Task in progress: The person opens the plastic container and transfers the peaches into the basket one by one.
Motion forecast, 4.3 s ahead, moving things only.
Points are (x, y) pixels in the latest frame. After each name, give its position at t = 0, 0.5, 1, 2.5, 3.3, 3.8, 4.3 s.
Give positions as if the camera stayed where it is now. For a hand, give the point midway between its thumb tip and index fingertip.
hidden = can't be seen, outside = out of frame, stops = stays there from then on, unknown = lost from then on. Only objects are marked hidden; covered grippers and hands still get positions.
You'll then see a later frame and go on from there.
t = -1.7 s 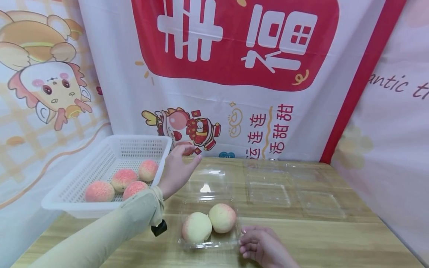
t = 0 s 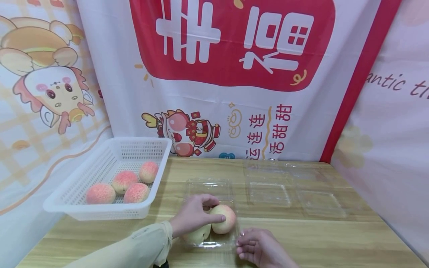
yellow-pink peach: (223, 219) (223, 221) (222, 221) (145, 154) (108, 164) (110, 173) (122, 170)
left hand: (220, 210) (222, 215) (222, 216) (143, 151) (104, 159) (104, 162) (133, 149)

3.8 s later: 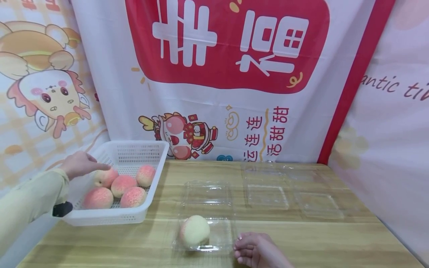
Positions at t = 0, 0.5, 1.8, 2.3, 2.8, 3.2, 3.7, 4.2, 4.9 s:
yellow-pink peach: (106, 176) (119, 173) stops
pale yellow peach: (195, 231) (195, 231) (195, 231) (197, 230) (197, 229) (195, 228) (195, 230) (197, 216) (161, 168)
left hand: (101, 166) (130, 152) (196, 220) (204, 221) (205, 225) (203, 226) (201, 231) (204, 215) (166, 161)

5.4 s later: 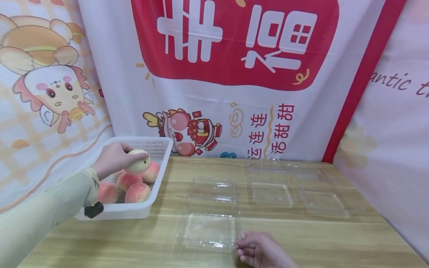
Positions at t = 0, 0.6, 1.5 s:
pale yellow peach: (137, 162) (147, 173) hidden

